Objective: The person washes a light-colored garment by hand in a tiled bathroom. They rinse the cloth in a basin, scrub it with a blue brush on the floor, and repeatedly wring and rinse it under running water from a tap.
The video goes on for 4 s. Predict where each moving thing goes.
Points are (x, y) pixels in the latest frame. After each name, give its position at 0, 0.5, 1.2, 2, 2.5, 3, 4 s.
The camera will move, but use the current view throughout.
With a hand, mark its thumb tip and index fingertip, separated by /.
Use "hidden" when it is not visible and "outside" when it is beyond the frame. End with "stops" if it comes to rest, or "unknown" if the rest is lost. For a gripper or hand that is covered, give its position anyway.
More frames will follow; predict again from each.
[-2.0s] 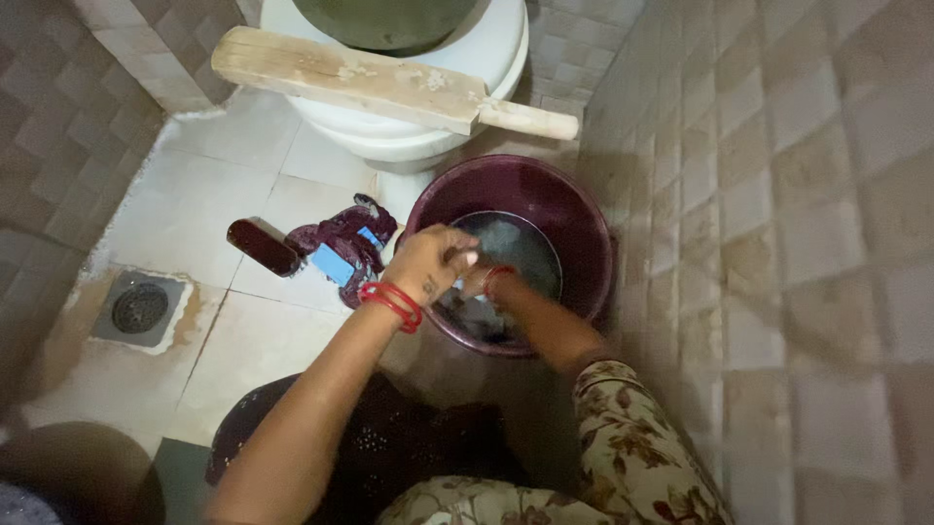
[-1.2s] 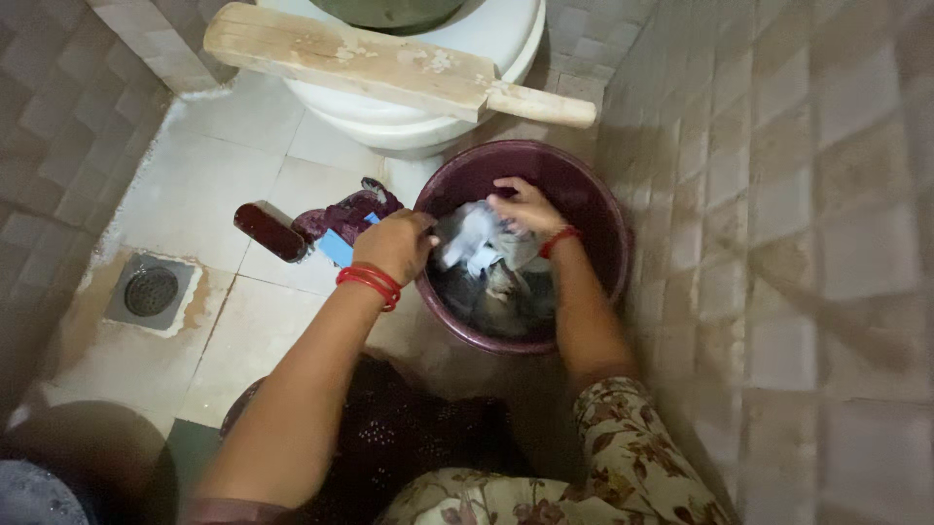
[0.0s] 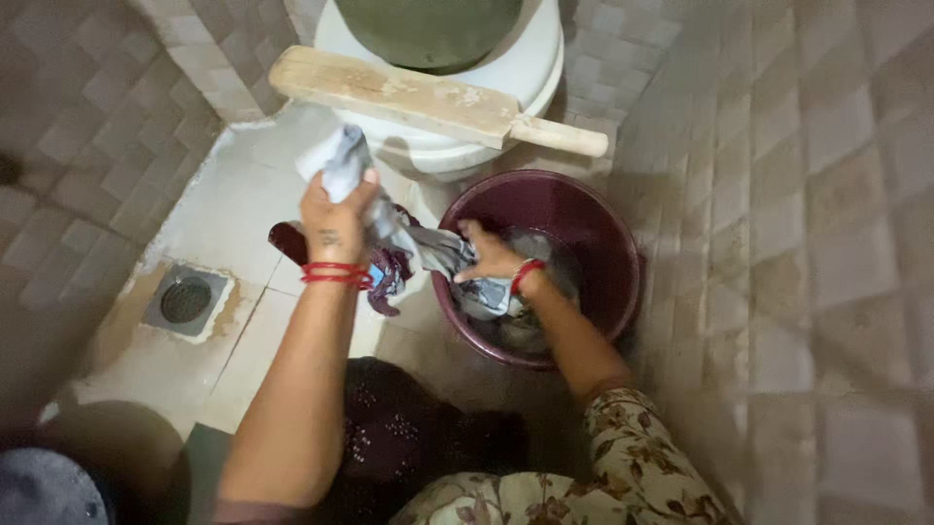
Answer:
grey and white striped shirt: (409, 233) (477, 270) (420, 250) (370, 233) (122, 307) (232, 388) (255, 349)
left hand: (374, 175)/(358, 169) (453, 294)/(427, 211) (398, 211)/(391, 204) (327, 222)/(312, 212) (40, 382)/(32, 372) (194, 446)/(186, 448) (188, 426)/(174, 434)
right hand: (463, 278)/(464, 229) (496, 221)/(491, 212) (483, 286)/(477, 239) (411, 197)/(413, 175) (107, 281)/(28, 256) (434, 248)/(436, 225) (483, 281)/(484, 281)

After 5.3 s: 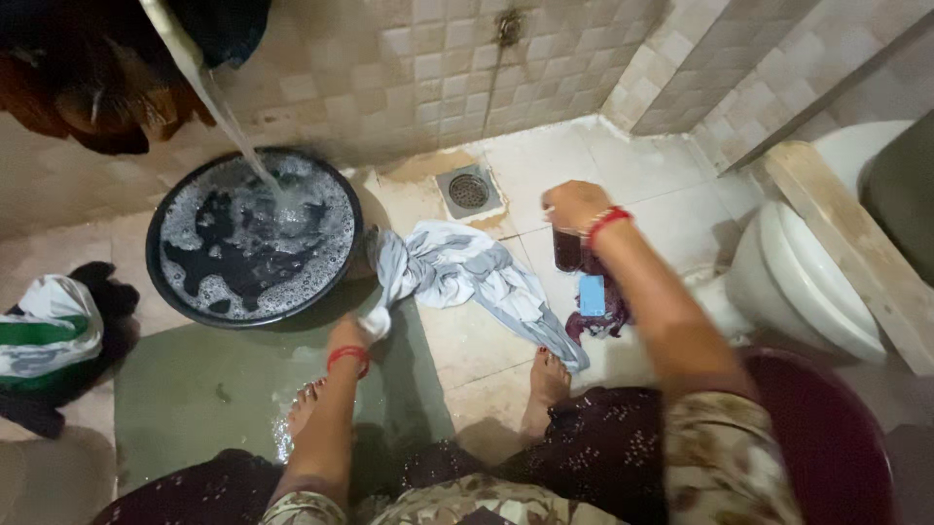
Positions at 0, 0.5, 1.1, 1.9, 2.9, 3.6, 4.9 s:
grey and white striped shirt: (460, 273) (449, 255) (446, 248) (420, 301) (458, 260) (440, 283) (490, 216)
left hand: (369, 328)/(363, 324) (378, 308)/(374, 305) (441, 276)/(422, 247) (409, 238)/(412, 233) (457, 307)/(438, 282) (437, 206)/(429, 204) (340, 160)/(339, 146)
right hand: (551, 221)/(552, 214) (507, 303)/(513, 280) (493, 169)/(498, 161) (487, 273)/(477, 252) (560, 147)/(546, 153) (449, 263)/(445, 234) (727, 38)/(730, 63)

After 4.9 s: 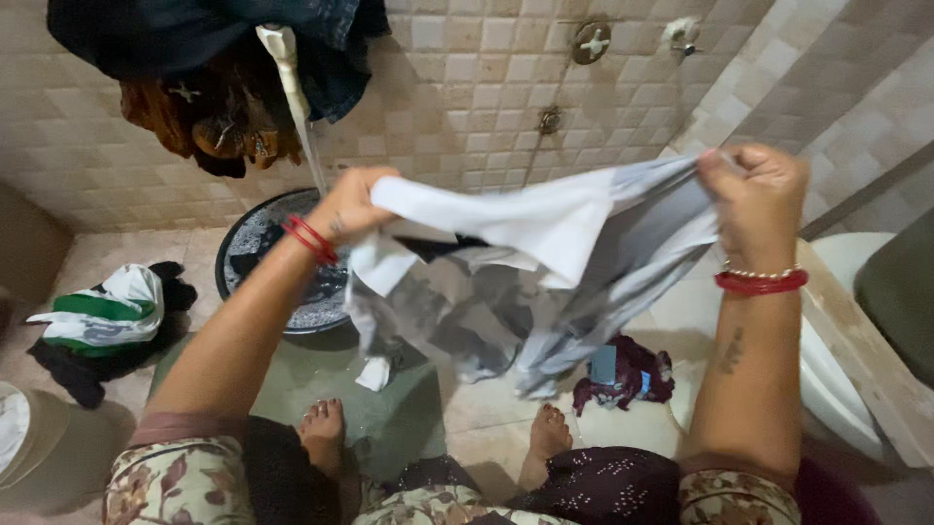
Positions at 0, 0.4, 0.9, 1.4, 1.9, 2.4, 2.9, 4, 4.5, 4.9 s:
grey and white striped shirt: (511, 270) (499, 173) (487, 280) (476, 314) (482, 296) (486, 290) (468, 277) stops
white tap handle: (274, 38) (274, 38) (274, 38) hidden hidden hidden hidden (241, 12) (247, 16) (246, 23)
left hand: (400, 207)/(402, 197) (420, 29)/(410, 15) (427, 295)/(428, 293) (331, 277)/(328, 281) (458, 331)/(457, 317) (438, 296)/(446, 281) (406, 320)/(416, 298) (250, 14)/(226, 13) (241, 23)/(223, 12) (238, 29)/(220, 16)
right hand: (698, 152)/(702, 169) (691, 41)/(705, 68) (545, 292)/(552, 297) (535, 339)/(541, 338) (542, 302)/(547, 293) (584, 300)/(603, 296) (492, 298)/(510, 281) (459, 317)/(482, 294) stops

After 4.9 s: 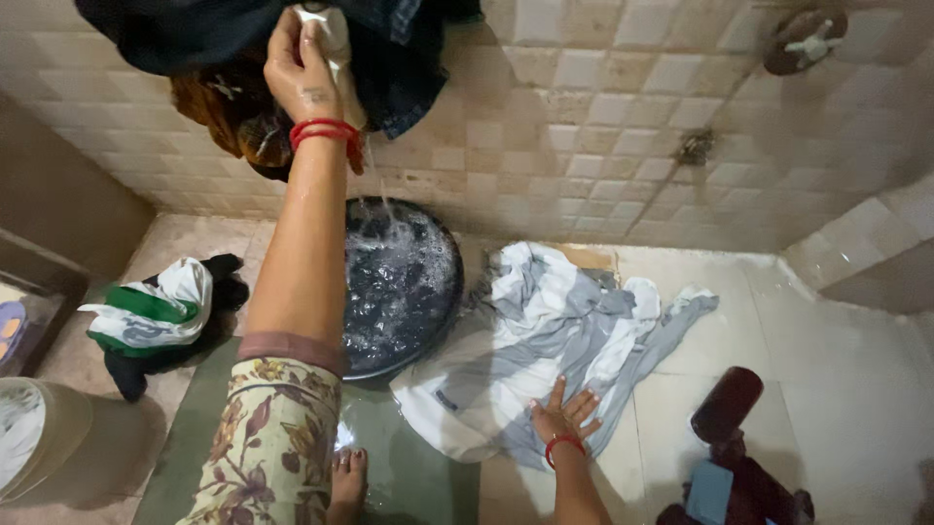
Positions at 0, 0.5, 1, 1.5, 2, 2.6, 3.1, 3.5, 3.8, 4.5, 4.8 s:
small blue soap bar: outside outside outside outside outside outside (675, 475) (598, 429) (557, 408) (533, 351) (517, 350)
left hand: (311, 28)/(292, 8) (455, 266)/(440, 244) (458, 403)/(472, 381) (493, 464)/(506, 453) (483, 465)/(493, 447) (485, 466)/(494, 447) (486, 468)/(492, 449) (485, 465)/(502, 451) (482, 476)/(501, 465) (468, 520)/(495, 494) (470, 522)/(497, 495)
right hand: (531, 402)/(564, 377) (535, 413)/(570, 391) (690, 500)/(733, 499) (701, 476)/(735, 488) outside outside (754, 510)/(786, 514) (620, 427)/(636, 419) (544, 418)/(546, 394) (528, 368)/(538, 356) (503, 373)/(509, 364)

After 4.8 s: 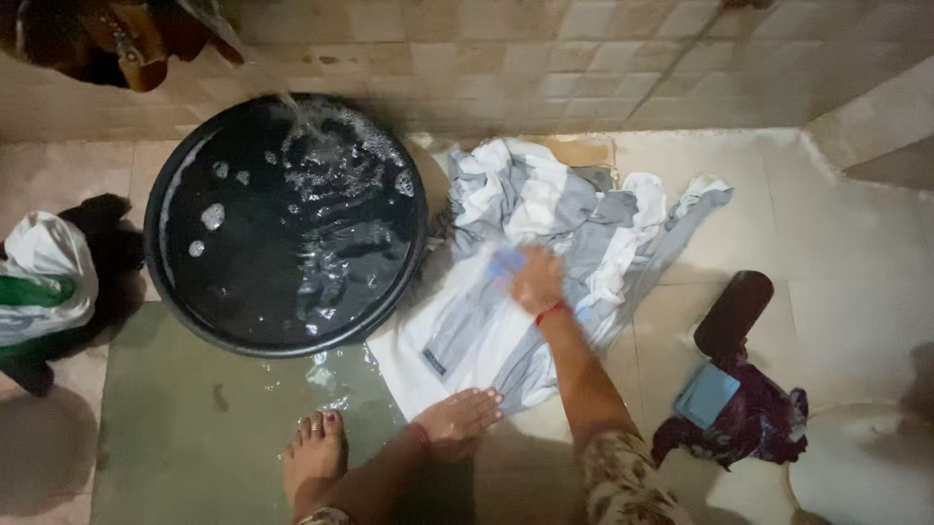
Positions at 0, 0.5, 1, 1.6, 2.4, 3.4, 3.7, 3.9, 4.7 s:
grey and white striped shirt: (525, 277) (528, 277) (537, 266) (544, 252) (559, 241) (548, 253) stops
small blue soap bar: (505, 264) (509, 247) (556, 308) (582, 314) (630, 300) (542, 321) (487, 343) (576, 317) (589, 325)
left hand: (472, 439)/(497, 410) (471, 444)/(495, 412) (470, 360)/(490, 337) (447, 345)/(462, 325) (481, 284)/(492, 269) (463, 405)/(477, 370) (468, 404)/(479, 371) (468, 403)/(478, 370) (473, 397)/(481, 371)
right hand: (490, 288)/(495, 276) (484, 278)/(486, 263) (544, 326)/(545, 304) (564, 313)/(577, 297) (611, 290)/(611, 276) (512, 336)/(517, 325) (505, 340)/(510, 325) (546, 324)/(552, 317) (559, 328)/(580, 311)

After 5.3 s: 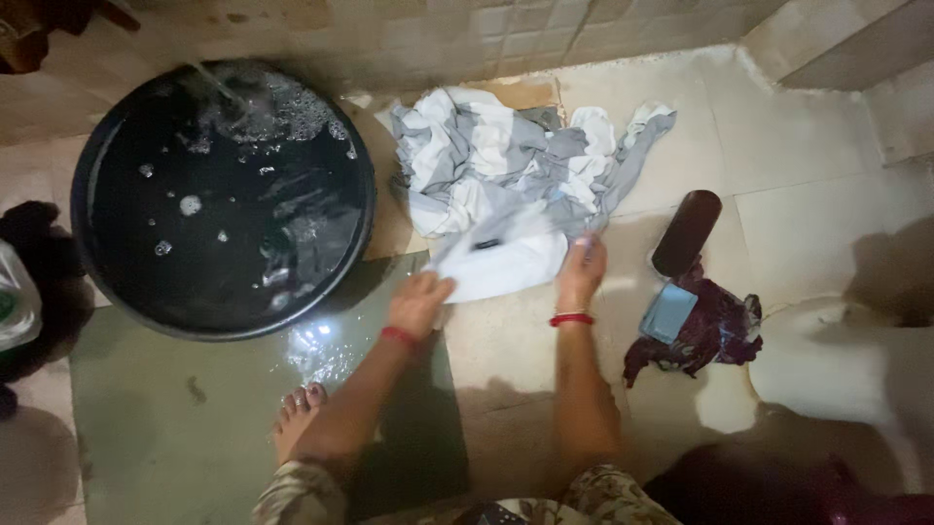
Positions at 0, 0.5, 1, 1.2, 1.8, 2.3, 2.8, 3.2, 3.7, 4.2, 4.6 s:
grey and white striped shirt: (504, 190) (496, 196) (496, 199) (494, 197) (496, 195) (506, 239) (493, 243) (500, 240) (499, 240) (506, 242) (491, 242)
small blue soap bar: (587, 251) (486, 261) (457, 291) (507, 265) (532, 261) (553, 257) (474, 190) (443, 225) (427, 231) (441, 230) hidden
left hand: (446, 306)/(454, 290) (409, 322)/(419, 310) (412, 320)/(417, 313) (410, 320)/(416, 312) (423, 310)/(429, 293) (461, 351)/(479, 332) (414, 375)/(425, 352) (415, 380)/(427, 349) (416, 380)/(423, 353) (424, 381)/(430, 352) (426, 318)/(429, 309)
right hand: (577, 246)/(582, 236) (471, 278)/(482, 257) (480, 283)/(485, 271) (479, 276)/(489, 268) (512, 249)/(506, 224) (547, 273)/(548, 261) (460, 212)/(466, 195) (432, 250)/(429, 234) (424, 258)/(419, 239) (431, 254)/(426, 244) (475, 196)/(472, 189)

